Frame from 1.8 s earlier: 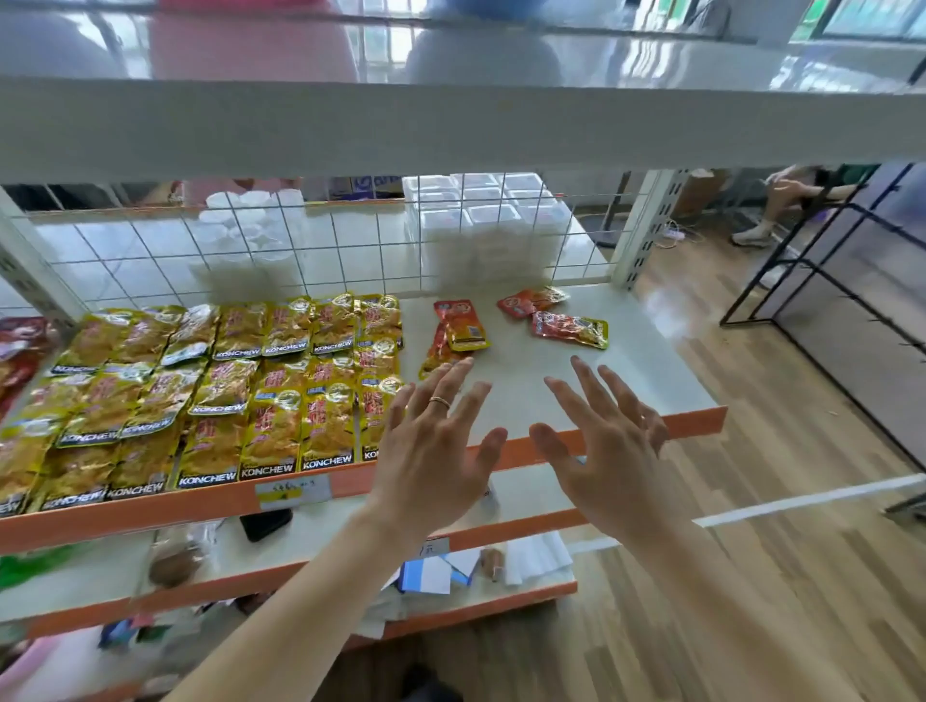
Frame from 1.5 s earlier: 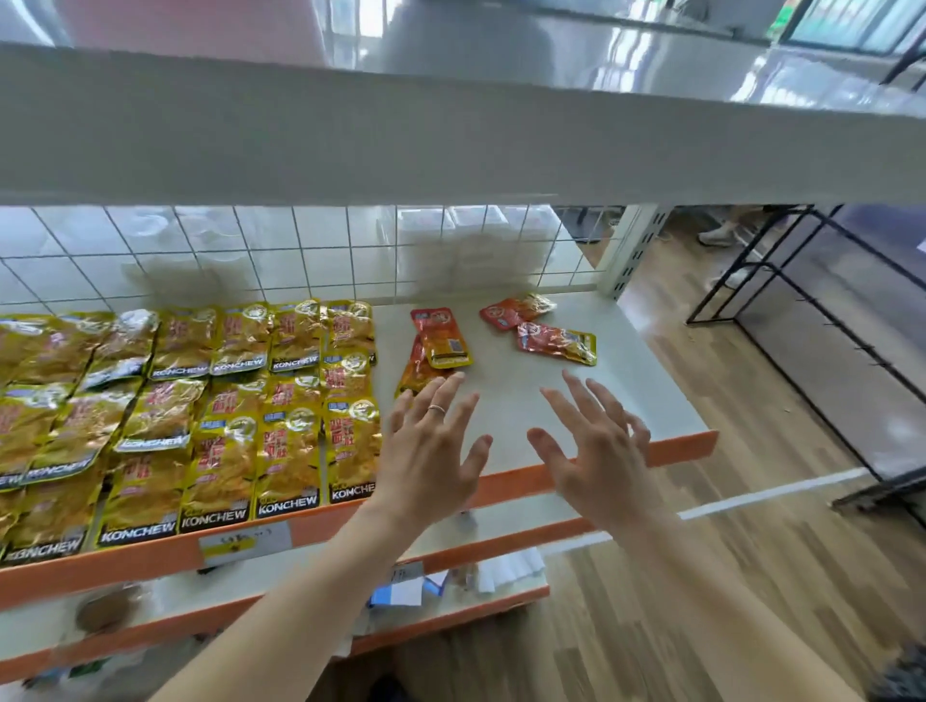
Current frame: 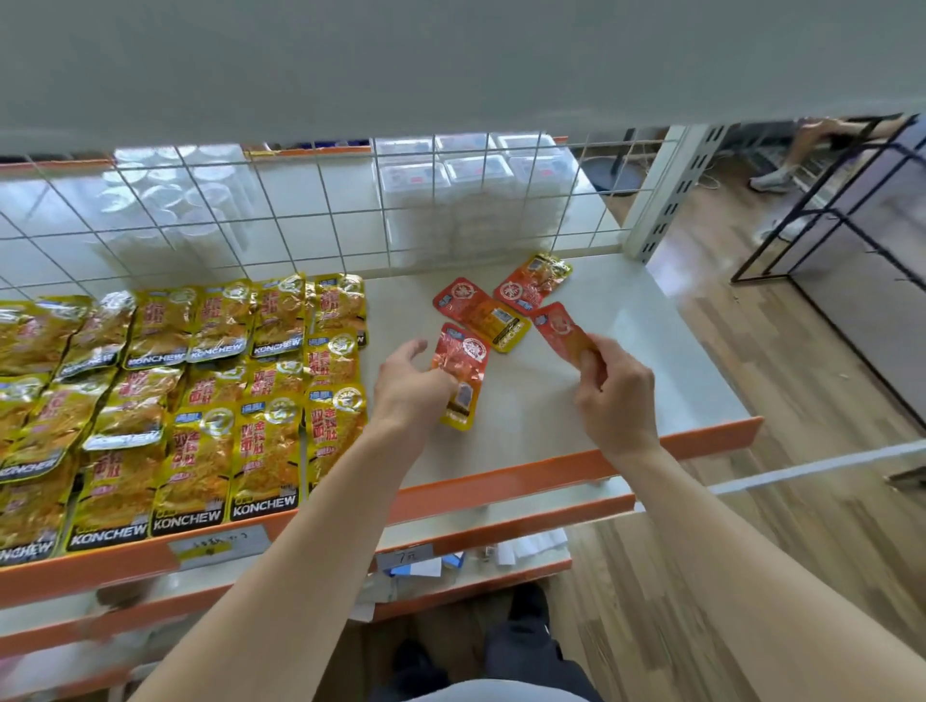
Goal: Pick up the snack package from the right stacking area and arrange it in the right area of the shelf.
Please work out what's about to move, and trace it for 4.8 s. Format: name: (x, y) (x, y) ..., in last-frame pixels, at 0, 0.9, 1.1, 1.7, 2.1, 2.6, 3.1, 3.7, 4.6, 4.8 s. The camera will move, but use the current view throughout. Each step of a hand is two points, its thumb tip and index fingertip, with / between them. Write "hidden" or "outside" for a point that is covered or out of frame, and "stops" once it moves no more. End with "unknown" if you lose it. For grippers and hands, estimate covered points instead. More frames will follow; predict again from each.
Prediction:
red Konchew snack packet: (459, 375) (438, 447) (470, 478) (484, 623) outside outside hidden hidden outside outside
red Konchew snack packet: (567, 339) (553, 430) (598, 458) (642, 571) (508, 611) outside hidden hidden outside outside
left hand: (452, 387)/(428, 344) (441, 438)/(449, 423) (474, 462)/(483, 452) (478, 591)/(482, 557) (308, 692)/(310, 680) outside unknown
right hand: (590, 355)/(582, 339) (565, 430)/(555, 422) (610, 459)/(607, 448) (671, 576)/(657, 549) (542, 619)/(526, 609) outside unknown

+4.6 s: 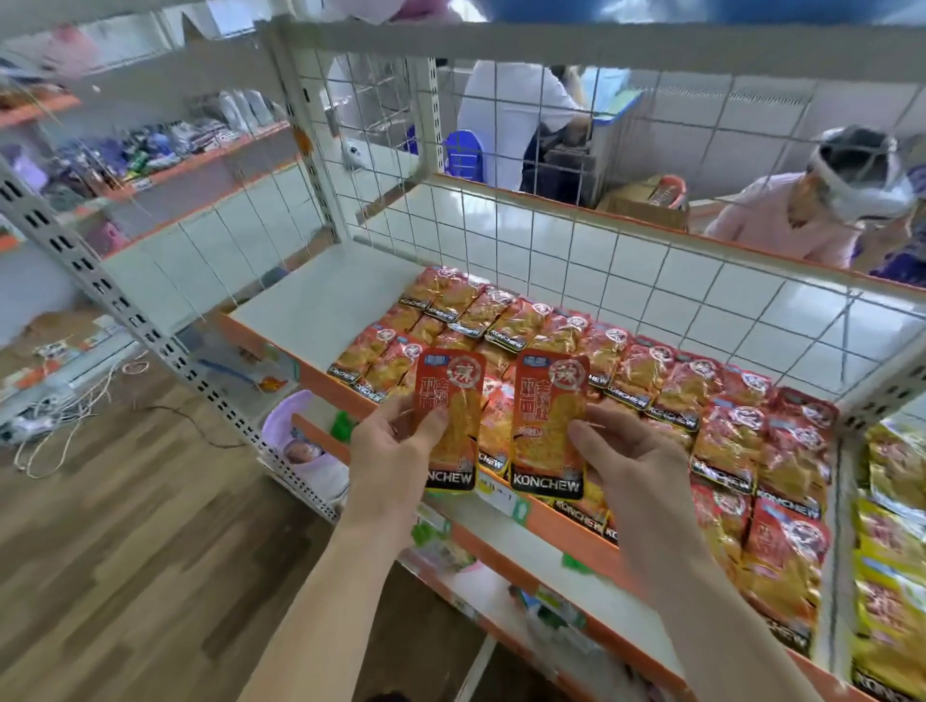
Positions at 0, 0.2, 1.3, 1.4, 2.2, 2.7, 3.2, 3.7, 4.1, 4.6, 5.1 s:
red Konchew snack packet: (449, 420) (439, 394) (380, 312) (382, 314) (389, 317) (388, 316) (387, 317) (387, 317) hidden hidden hidden
red Konchew snack packet: (550, 423) (520, 396) (415, 326) (415, 325) (415, 326) (415, 327) (416, 329) (416, 329) hidden hidden hidden
left hand: (444, 404)/(444, 394) (439, 377)/(433, 367) (388, 308)/(376, 307) (389, 309)/(375, 309) (394, 319)/(405, 297) (394, 318)/(404, 297) (398, 312)/(408, 285) (546, 436)/(567, 390) outside/(890, 664) outside outside
right hand: (572, 425)/(575, 407) (539, 397)/(542, 383) (422, 325)/(439, 321) (420, 324)/(439, 319) (407, 341)/(422, 311) (405, 341)/(422, 313) (396, 322)/(434, 300) (564, 449)/(621, 414) outside outside outside

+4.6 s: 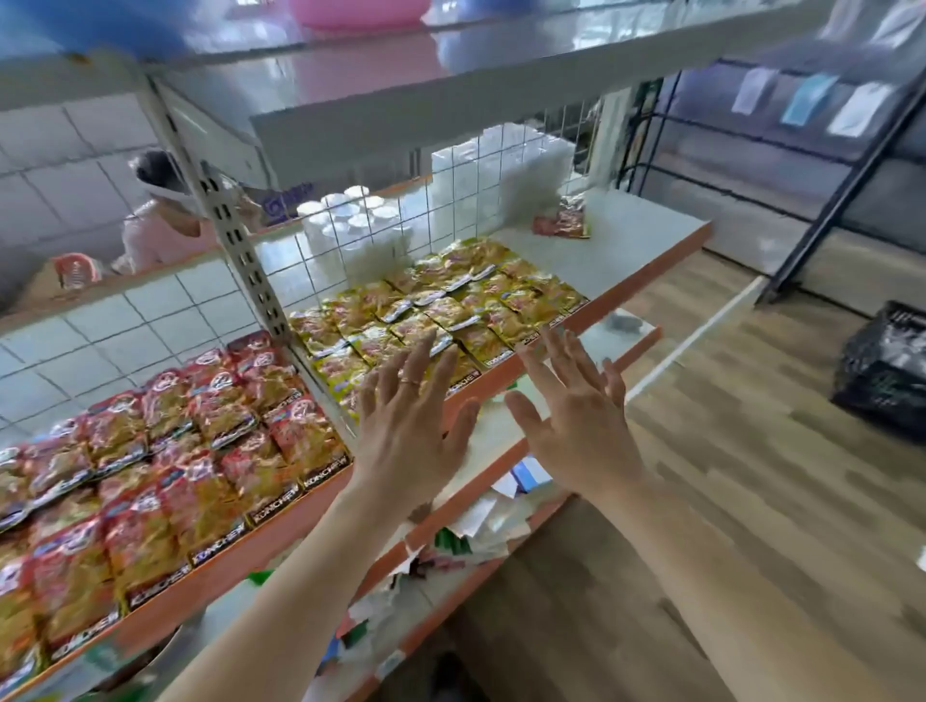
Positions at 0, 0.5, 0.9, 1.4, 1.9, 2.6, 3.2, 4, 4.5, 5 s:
red Konchew snack packet: (560, 227) (560, 227) (560, 227) (560, 227) (560, 227) (560, 227) (580, 238) (571, 243) (562, 257) (520, 316)
red Konchew snack packet: (572, 211) (572, 211) (572, 211) (572, 211) (572, 211) (572, 211) (573, 211) (586, 214) (599, 223) (554, 271)
left hand: (471, 399)/(450, 353) (519, 322)/(502, 288) (591, 293)/(566, 265) (669, 261)/(633, 241) (637, 257)/(608, 246) (618, 237)/(592, 225) (616, 241)/(596, 241) (587, 235)/(580, 236) (586, 251)/(583, 244) (544, 306)/(546, 305)
right hand: (512, 390)/(518, 342) (564, 316)/(572, 287) (623, 287)/(623, 262) (686, 262)/(677, 236) (659, 249)/(639, 238) (621, 230)/(610, 216) (600, 221)/(571, 206) (615, 212)/(600, 209) (610, 223)/(607, 216) (572, 268)/(558, 266)

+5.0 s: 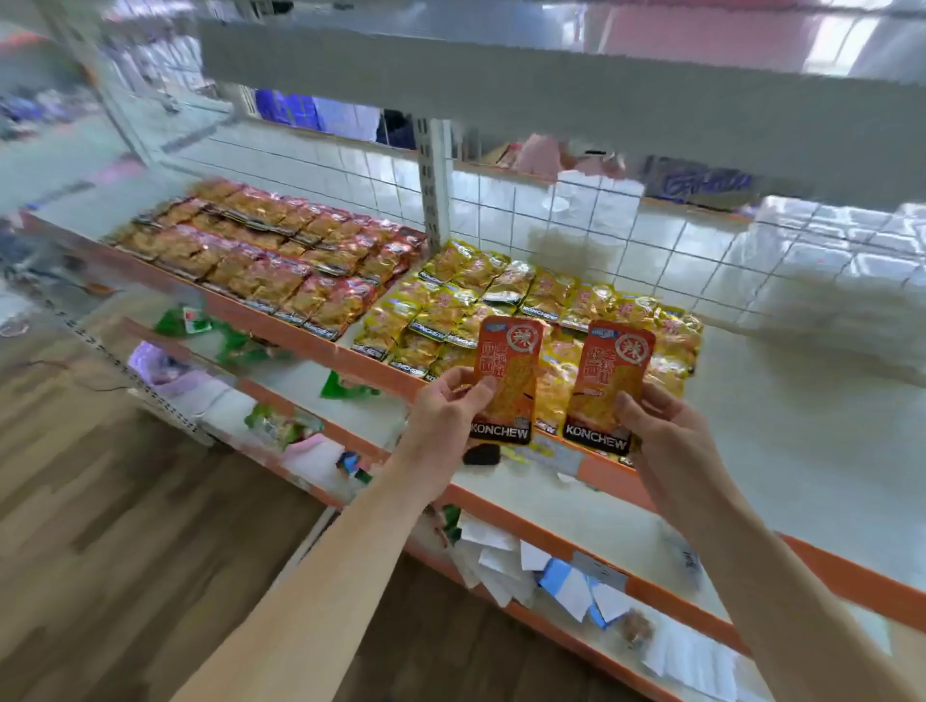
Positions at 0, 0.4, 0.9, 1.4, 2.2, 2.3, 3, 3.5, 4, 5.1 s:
red Konchew snack packet: (506, 379) (312, 381) (212, 360) (178, 296) (78, 270) (62, 275) (105, 282) (135, 238) (169, 222) (196, 225)
red Konchew snack packet: (609, 386) (392, 384) (279, 351) (242, 283) (135, 279) (117, 286) (142, 280) (184, 239) (197, 228) (216, 231)
left hand: (495, 382)/(496, 382) (294, 392)/(289, 378) (184, 368)/(186, 355) (156, 294)/(157, 289) (47, 270)/(40, 258) (29, 274)/(27, 265) (76, 272)/(83, 269) (115, 228)/(118, 228) (152, 206)/(149, 210) (170, 227)/(199, 213)
right hand: (613, 399)/(603, 380) (394, 392)/(391, 381) (275, 356)/(286, 348) (238, 283)/(249, 275) (124, 280)/(133, 274) (102, 288)/(111, 282) (128, 277)/(137, 273) (174, 233)/(188, 232) (184, 219)/(203, 216) (185, 226)/(208, 208)

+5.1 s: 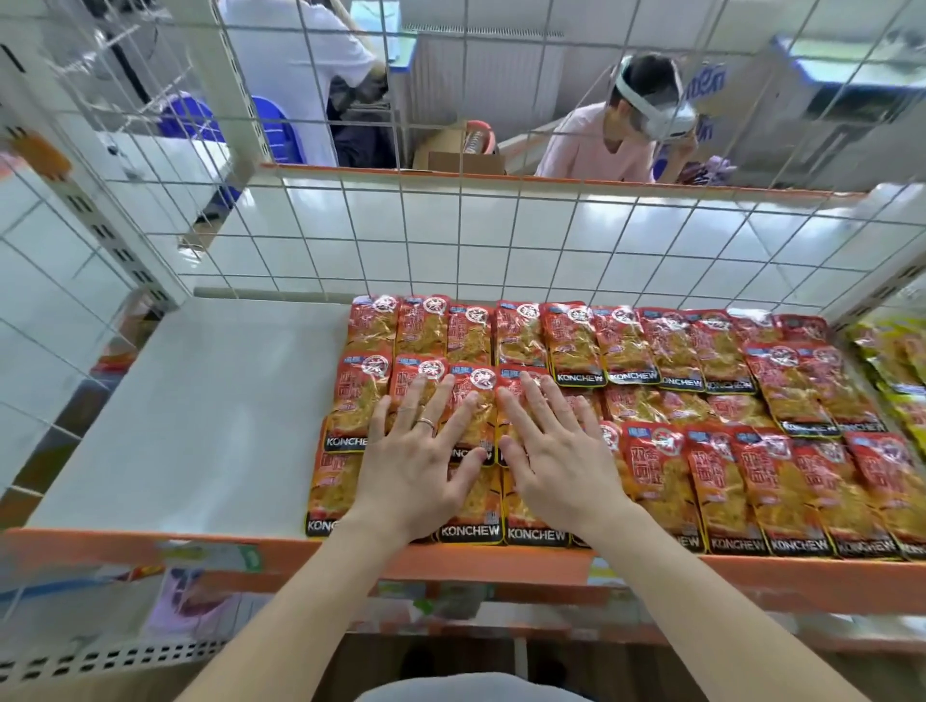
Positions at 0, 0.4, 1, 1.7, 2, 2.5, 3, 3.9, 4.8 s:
red Konchew snack packet: (789, 388) (789, 388) (789, 388) (789, 388) (789, 388) (789, 388) (789, 388) (829, 470) (843, 487)
left hand: (482, 448)/(473, 389) (483, 447)/(475, 386) (425, 419)/(409, 353) (618, 496)/(599, 421) (642, 506)/(616, 438) (692, 489)/(655, 418) (735, 494)/(704, 411) (863, 497)/(823, 417) (893, 517)/(852, 438)
right hand: (504, 433)/(504, 378) (506, 434)/(505, 380) (474, 456)/(484, 385) (639, 470)/(644, 404) (680, 488)/(671, 413) (720, 478)/(720, 410) (793, 415)/(817, 382) (862, 460)/(859, 437) (878, 476)/(835, 419)

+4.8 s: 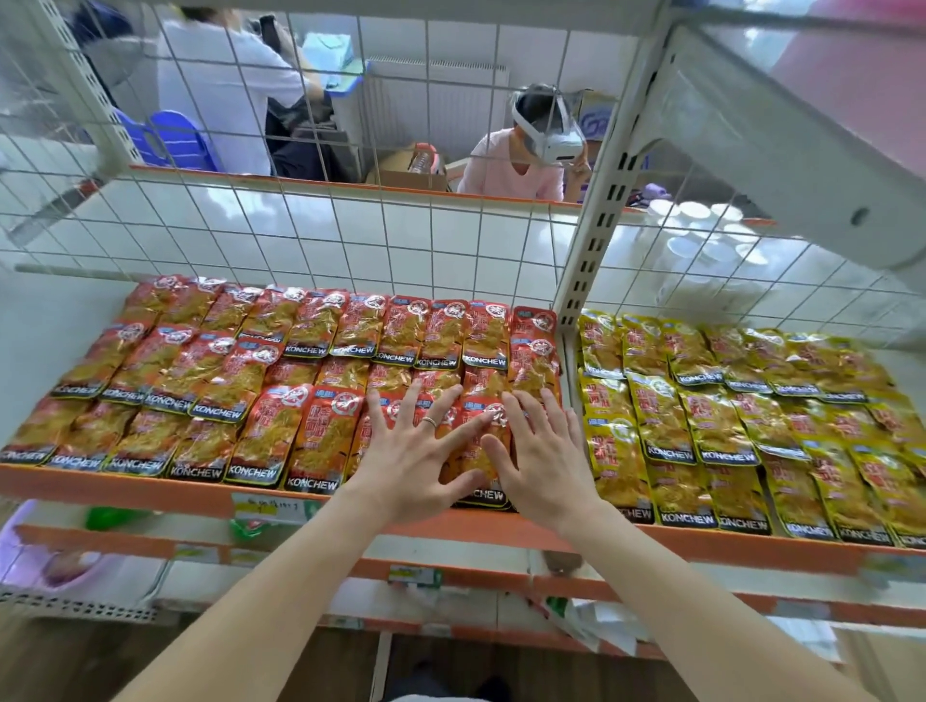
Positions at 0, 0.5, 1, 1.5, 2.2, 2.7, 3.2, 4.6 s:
left hand: (486, 468)/(490, 404) (498, 459)/(492, 397) (639, 500)/(626, 428) (703, 496)/(672, 436) (800, 542)/(787, 479) (814, 532)/(787, 497) (819, 501)/(786, 452) outside/(899, 458)
right hand: (484, 433)/(505, 392) (487, 415)/(504, 374) (662, 455)/(658, 408) (708, 473)/(709, 417) (827, 492)/(805, 446) (850, 472)/(826, 424) (826, 464)/(809, 417) outside

